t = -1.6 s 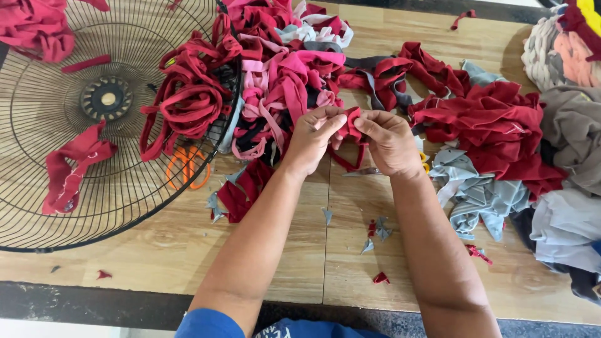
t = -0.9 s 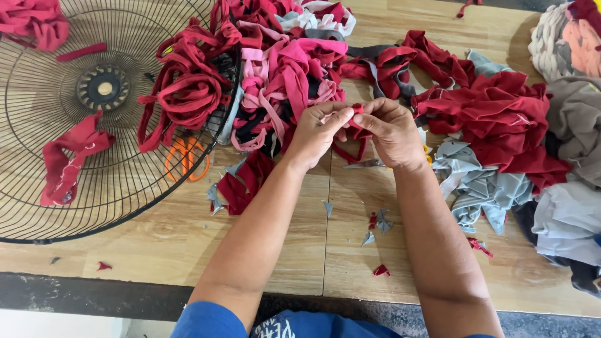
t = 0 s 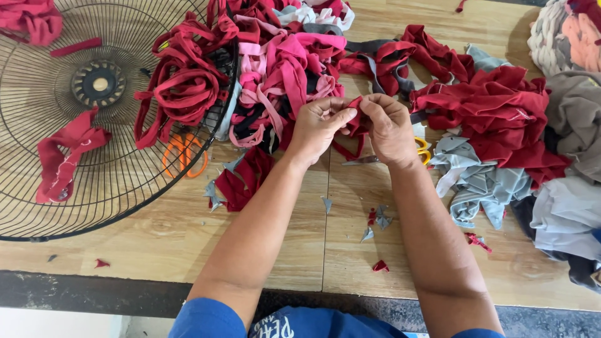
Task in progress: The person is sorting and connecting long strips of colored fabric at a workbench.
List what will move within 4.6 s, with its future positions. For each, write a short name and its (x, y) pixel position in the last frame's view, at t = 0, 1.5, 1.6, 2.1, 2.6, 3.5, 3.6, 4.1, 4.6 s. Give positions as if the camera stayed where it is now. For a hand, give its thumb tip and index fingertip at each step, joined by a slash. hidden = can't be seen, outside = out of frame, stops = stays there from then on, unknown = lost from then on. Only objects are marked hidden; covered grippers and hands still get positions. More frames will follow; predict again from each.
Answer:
left hand: (357, 112)/(355, 104) (348, 105)/(346, 97) (343, 102)/(343, 96) (343, 98)/(341, 93) (343, 99)/(342, 95) (345, 103)/(349, 105) (346, 108)/(356, 109) (355, 109)/(355, 105) (344, 98)/(349, 101)
right hand: (364, 102)/(360, 104) (354, 105)/(356, 102) (359, 105)/(357, 104) (360, 99)/(360, 96) (346, 109)/(345, 100) (355, 104)/(351, 105) (357, 104)/(351, 107) (361, 103)/(358, 103) (372, 98)/(367, 101)

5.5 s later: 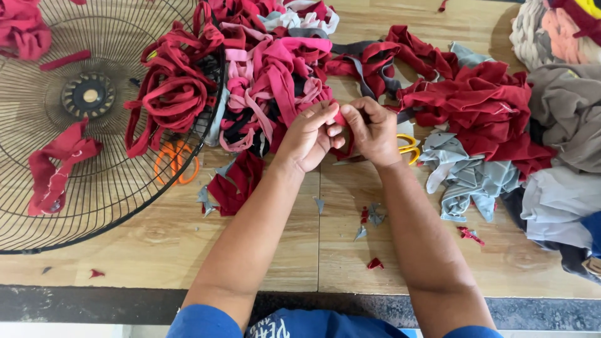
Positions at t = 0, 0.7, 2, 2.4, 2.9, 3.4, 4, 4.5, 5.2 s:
long red fabric strip: (342, 120) (362, 111) (340, 110) (355, 97) (366, 97) (339, 111) (346, 110) (343, 108) (340, 110)
left hand: (337, 102)/(334, 111) (331, 102)/(323, 93) (340, 111)/(330, 108) (296, 87)/(289, 86) (297, 85)/(290, 77) (337, 97)/(323, 94) (337, 104)/(327, 102) (338, 102)/(337, 100) (331, 96)/(331, 93)
right hand: (344, 108)/(344, 113) (415, 89)/(418, 88) (346, 118)/(345, 115) (421, 89)/(429, 102) (463, 78)/(470, 81) (345, 111)/(344, 104) (355, 103)/(350, 105) (356, 102)/(355, 102) (344, 111)/(345, 105)

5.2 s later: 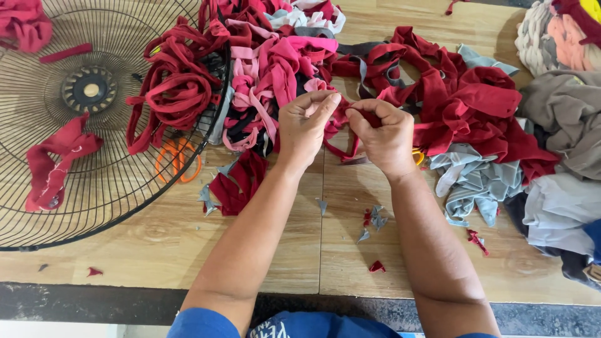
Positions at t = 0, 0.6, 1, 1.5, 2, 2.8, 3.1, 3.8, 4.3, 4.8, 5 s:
long red fabric strip: (346, 113) (360, 110) (361, 111) (350, 116) (341, 117) (343, 115) (346, 111) (342, 112) (332, 110) (342, 114) (341, 112)
left hand: (336, 98)/(336, 95) (349, 108)/(350, 104) (351, 109)/(354, 103) (340, 114)/(342, 107) (332, 113)/(336, 113) (341, 108)/(343, 106) (342, 110)/(342, 100) (336, 108)/(337, 106) (315, 94)/(319, 93) (343, 110)/(341, 104) (341, 108)/(343, 107)
right hand: (349, 114)/(351, 108) (355, 111)/(360, 105) (361, 107)/(358, 101) (347, 115)/(348, 109) (344, 122)/(344, 120) (349, 113)/(346, 112) (352, 114)/(346, 113) (348, 115)/(343, 115) (340, 122)/(337, 120) (347, 113)/(347, 110) (348, 111)/(349, 111)

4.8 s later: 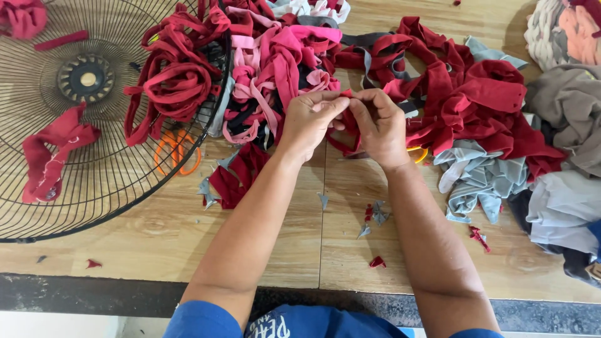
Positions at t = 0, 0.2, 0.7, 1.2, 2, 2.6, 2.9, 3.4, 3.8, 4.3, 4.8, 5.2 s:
long red fabric strip: (347, 105) (346, 104) (343, 105) (332, 107) (338, 114) (349, 110) (351, 113) (345, 108) (346, 114) (355, 107) stops
left hand: (348, 102)/(347, 95) (346, 99)/(349, 98) (321, 83)/(324, 84) (317, 79)/(328, 76) (313, 86)/(316, 80) (334, 96)/(340, 90) (336, 98)/(342, 89) (336, 89)/(340, 92) (352, 92)/(356, 97) (353, 101)/(361, 100) (351, 117)/(356, 109) (351, 113)/(355, 107)
right hand: (353, 104)/(353, 102) (354, 102)/(354, 102) (364, 99)/(370, 93) (342, 120)/(331, 115) (344, 117)/(340, 110) (369, 124)/(362, 117) (372, 102)/(360, 110) (360, 108)/(363, 103) (360, 112)/(353, 112) (365, 99)/(367, 97) (377, 97)/(371, 98) (379, 108)/(372, 101)

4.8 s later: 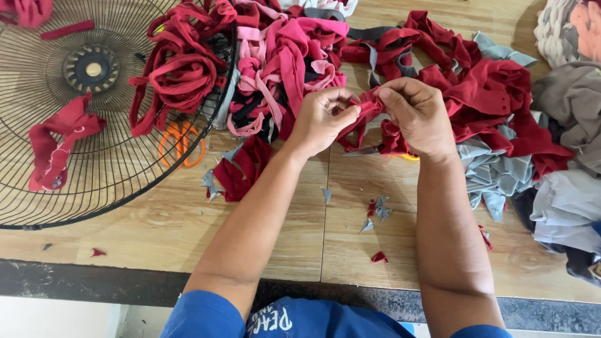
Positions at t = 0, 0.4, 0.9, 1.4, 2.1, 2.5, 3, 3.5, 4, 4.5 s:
long red fabric strip: (368, 105) (365, 102) (364, 111) (366, 113) (360, 112) (356, 99) (359, 88) (356, 79) (354, 101) (358, 111)
left hand: (357, 111)/(362, 103) (356, 108)/(361, 102) (359, 113)/(368, 111) (357, 111)/(362, 108) (358, 102)/(361, 97) (324, 81)/(326, 80) (285, 67)/(292, 66) (248, 55)/(255, 57) (304, 67)/(307, 66) (355, 93)/(354, 86)
right hand: (383, 91)/(378, 92) (385, 103)/(379, 96) (376, 114)/(372, 107) (379, 114)/(385, 106) (375, 114)/(379, 110) (389, 103)/(394, 124) (452, 91)/(450, 108) (473, 83)/(474, 110) (450, 81)/(454, 105) (359, 93)/(378, 120)

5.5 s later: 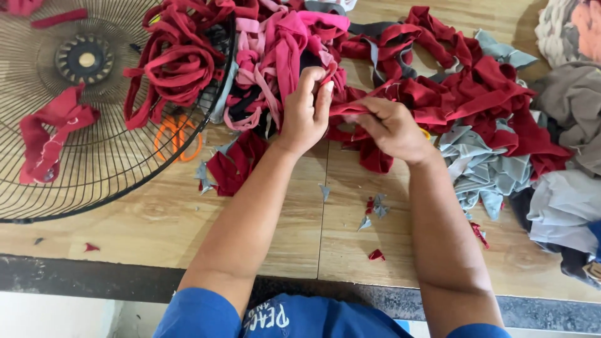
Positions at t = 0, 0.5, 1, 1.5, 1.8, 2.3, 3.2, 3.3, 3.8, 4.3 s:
long red fabric strip: (347, 109) (354, 109) (367, 104) (368, 102) (376, 96) (355, 102) (353, 108) (353, 109) (358, 112) (361, 116)
left hand: (332, 84)/(331, 78) (336, 87)/(334, 80) (343, 95)/(341, 87) (349, 103)/(348, 96) (349, 100)/(351, 99) (349, 99)/(347, 97) (349, 109)/(354, 103) (352, 107)/(355, 100) (356, 106)/(362, 104) (360, 108)/(364, 106)
right hand: (358, 120)/(348, 116) (370, 107)/(375, 102) (397, 95)/(396, 89) (412, 93)/(405, 76) (427, 81)/(422, 73) (363, 101)/(368, 96) (355, 115)/(358, 106) (360, 112)/(364, 105) (367, 108)/(364, 102) (366, 114)/(365, 109)

